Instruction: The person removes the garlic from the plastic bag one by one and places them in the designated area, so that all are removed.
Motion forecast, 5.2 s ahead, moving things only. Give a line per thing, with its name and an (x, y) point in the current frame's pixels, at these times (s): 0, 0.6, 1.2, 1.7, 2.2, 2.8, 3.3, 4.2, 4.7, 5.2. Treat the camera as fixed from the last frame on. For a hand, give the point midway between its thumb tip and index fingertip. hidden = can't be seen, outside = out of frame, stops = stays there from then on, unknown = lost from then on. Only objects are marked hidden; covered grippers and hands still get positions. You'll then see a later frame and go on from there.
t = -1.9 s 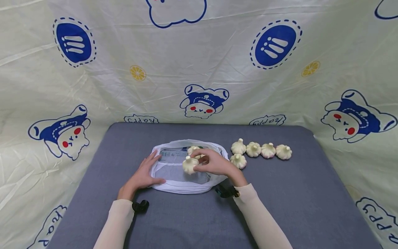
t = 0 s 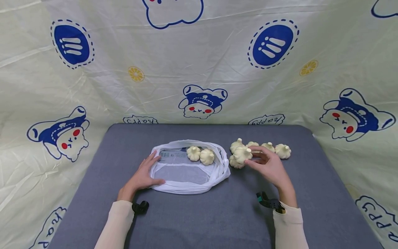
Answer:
white garlic bulb: (243, 155) (253, 155) (256, 158) (255, 160) (254, 161) (255, 160) (253, 161) stops
right hand: (252, 154) (262, 154) (264, 157) (264, 158) (262, 159) (264, 158) (262, 160) (263, 160) (263, 159) (264, 152)

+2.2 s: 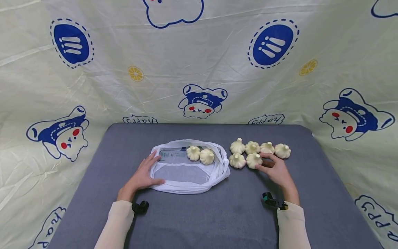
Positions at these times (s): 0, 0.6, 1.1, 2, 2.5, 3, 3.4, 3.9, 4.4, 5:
right hand: (262, 159) (263, 158) (262, 160) (263, 160) (263, 159) (264, 151) (248, 146) (218, 147) (203, 148) (196, 150)

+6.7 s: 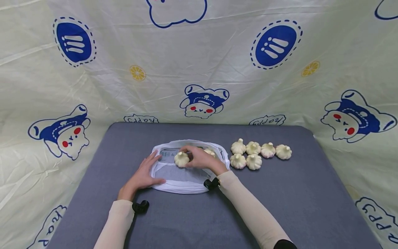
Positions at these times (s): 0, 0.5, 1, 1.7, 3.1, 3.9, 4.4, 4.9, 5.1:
white garlic bulb: (182, 160) (179, 162) (180, 163) (180, 162) (196, 159) (212, 161) (225, 157) (236, 155) (241, 155)
right hand: (189, 158) (189, 160) (189, 161) (190, 161) (207, 158) (224, 160) (237, 157) (248, 155) (252, 155)

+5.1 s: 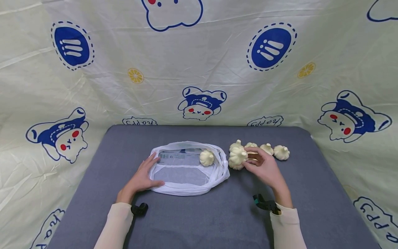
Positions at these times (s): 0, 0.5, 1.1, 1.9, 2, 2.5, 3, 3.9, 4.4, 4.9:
white garlic bulb: (239, 156) (250, 155) (265, 155) (270, 162) (270, 162) (270, 164) stops
right hand: (249, 156) (260, 155) (274, 156) (281, 162) (281, 163) (279, 164) (278, 164) stops

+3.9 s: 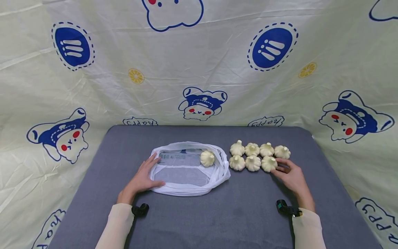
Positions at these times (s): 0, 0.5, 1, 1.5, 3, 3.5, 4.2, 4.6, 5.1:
white garlic bulb: (207, 158) (207, 158) (207, 158) (207, 158) (207, 158) (207, 158) (206, 159) (202, 159) (195, 161)
right hand: (278, 163) (278, 163) (277, 162) (279, 163) (239, 160) (220, 158) (209, 159) (204, 160) (201, 160)

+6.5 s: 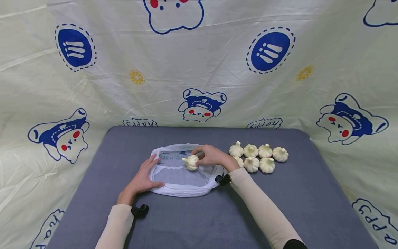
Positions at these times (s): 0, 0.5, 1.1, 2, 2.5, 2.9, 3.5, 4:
white garlic bulb: (192, 163) (192, 163) (192, 163) (192, 160) (196, 160) (201, 163) (215, 162) (228, 159)
right hand: (201, 160) (200, 161) (200, 161) (201, 159) (205, 159) (211, 163) (224, 161) (239, 160)

